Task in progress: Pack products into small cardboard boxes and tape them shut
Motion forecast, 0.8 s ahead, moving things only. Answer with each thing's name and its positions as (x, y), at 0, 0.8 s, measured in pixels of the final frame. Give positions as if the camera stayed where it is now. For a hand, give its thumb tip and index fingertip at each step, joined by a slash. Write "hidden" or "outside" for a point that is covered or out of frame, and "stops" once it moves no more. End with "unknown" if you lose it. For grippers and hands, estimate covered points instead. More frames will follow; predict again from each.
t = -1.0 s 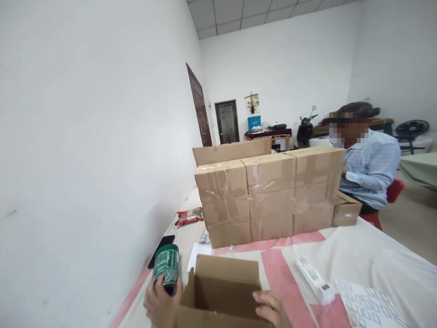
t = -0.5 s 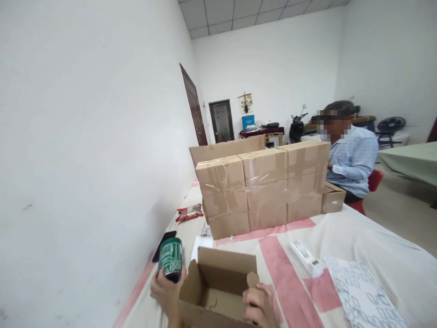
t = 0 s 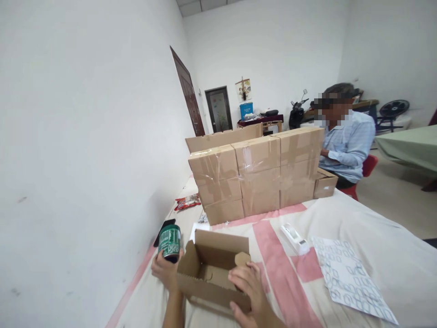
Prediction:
right hand: (235, 298)/(230, 281) (250, 291)/(243, 285)

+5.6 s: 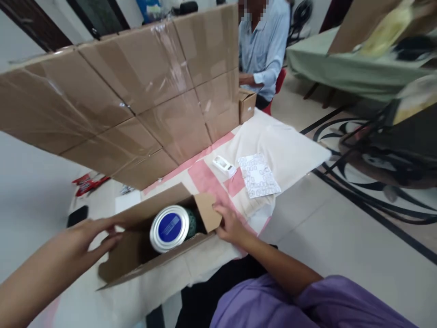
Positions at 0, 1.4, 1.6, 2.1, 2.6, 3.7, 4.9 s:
green can with silver lid: (175, 228) (180, 228) (181, 226) (187, 220) hidden (172, 236) (149, 200)
small cardboard box: (156, 239) (170, 233) (168, 231) (168, 230) (163, 236) (175, 233) (161, 206)
right hand: (215, 225)/(210, 209) (217, 221)/(211, 208) (217, 221)/(211, 208) (215, 221)/(211, 209) (216, 223)/(208, 214) (215, 225)/(209, 221) (186, 189)/(184, 162)

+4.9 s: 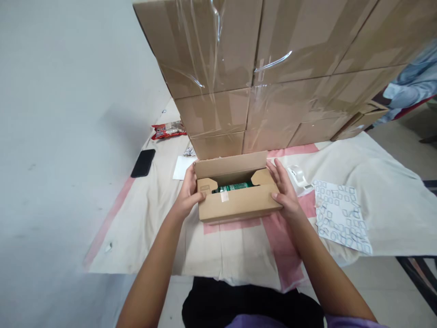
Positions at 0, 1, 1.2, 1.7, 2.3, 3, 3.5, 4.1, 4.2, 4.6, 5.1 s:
small cardboard box: (236, 193) (244, 186) (245, 188) (246, 186) (245, 186) (247, 186) stops
left hand: (207, 192)/(201, 159) (222, 152)/(231, 147) (230, 167)/(237, 160) (222, 179)/(241, 170) (225, 174)/(240, 169) (227, 175)/(242, 170) (226, 173)/(237, 166) (223, 168)/(232, 167) (223, 167)/(232, 167) (227, 170)/(231, 163) (227, 173)/(234, 164)
right hand: (273, 192)/(276, 159) (272, 181)/(265, 173) (273, 181)/(269, 175) (271, 180)/(274, 166) (272, 181)/(273, 165) stops

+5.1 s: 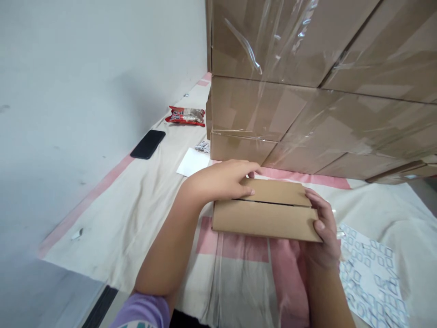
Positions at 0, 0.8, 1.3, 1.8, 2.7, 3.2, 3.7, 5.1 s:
small cardboard box: (265, 210) (264, 212) (267, 212) (262, 211) (251, 211) stops
left hand: (252, 191)/(260, 180) (303, 241)/(298, 191) (290, 236)/(304, 195) (295, 225)/(296, 213) (343, 316)/(372, 285) (346, 238)/(330, 198) (349, 236)/(326, 196) (336, 234)/(339, 211)
right hand: (314, 220)/(309, 196) (312, 218)/(309, 202) (313, 223)/(312, 202) (312, 220)/(304, 199) (363, 233)/(353, 223) (348, 224)/(346, 217) (343, 234)/(352, 242) (358, 246)/(347, 254)

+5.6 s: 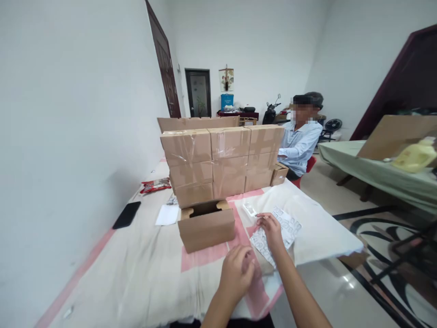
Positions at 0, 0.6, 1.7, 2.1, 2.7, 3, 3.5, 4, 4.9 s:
strip of clear tape: (255, 219) (267, 230) (197, 230) (197, 216) (197, 218) (198, 217) (199, 217) (198, 216) hidden
white patterned paper sheet: (279, 234) (274, 245) (275, 233) stops
left hand: (252, 261)/(256, 254) (273, 258)/(274, 245) (194, 226)/(194, 231) (191, 212)/(191, 216) (198, 213)/(192, 214) (201, 212)/(194, 213) (202, 213)/(196, 213) (201, 213)/(196, 212) (199, 214)/(199, 204)
right hand: (264, 215)/(260, 216) (282, 225)/(276, 223) (215, 209)/(214, 195) (212, 211)/(215, 205) stops

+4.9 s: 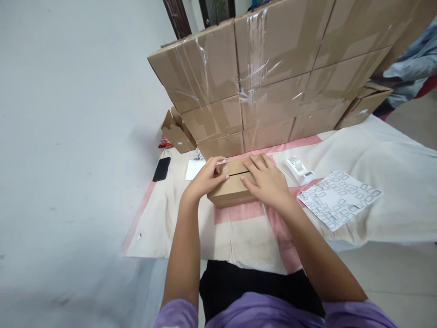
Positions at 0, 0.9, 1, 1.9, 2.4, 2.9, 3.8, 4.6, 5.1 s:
white patterned paper sheet: (339, 199) (339, 199) (339, 199) (339, 199) (336, 199) (337, 200) (334, 208) stops
left hand: (227, 175)/(227, 162) (240, 193)/(233, 173) (240, 193)/(234, 174) (321, 215)/(320, 207) (317, 216)/(315, 203) (317, 216)/(314, 207) (308, 207)/(303, 199) (299, 203)/(300, 204) (301, 203)/(300, 206)
right hand: (243, 176)/(244, 164) (245, 176)/(245, 164) (262, 178)/(259, 167) (317, 190)/(313, 186) (316, 188)/(312, 183) (315, 190)/(310, 184) (313, 197)/(307, 194) (312, 196)/(310, 195) (307, 195)/(307, 192)

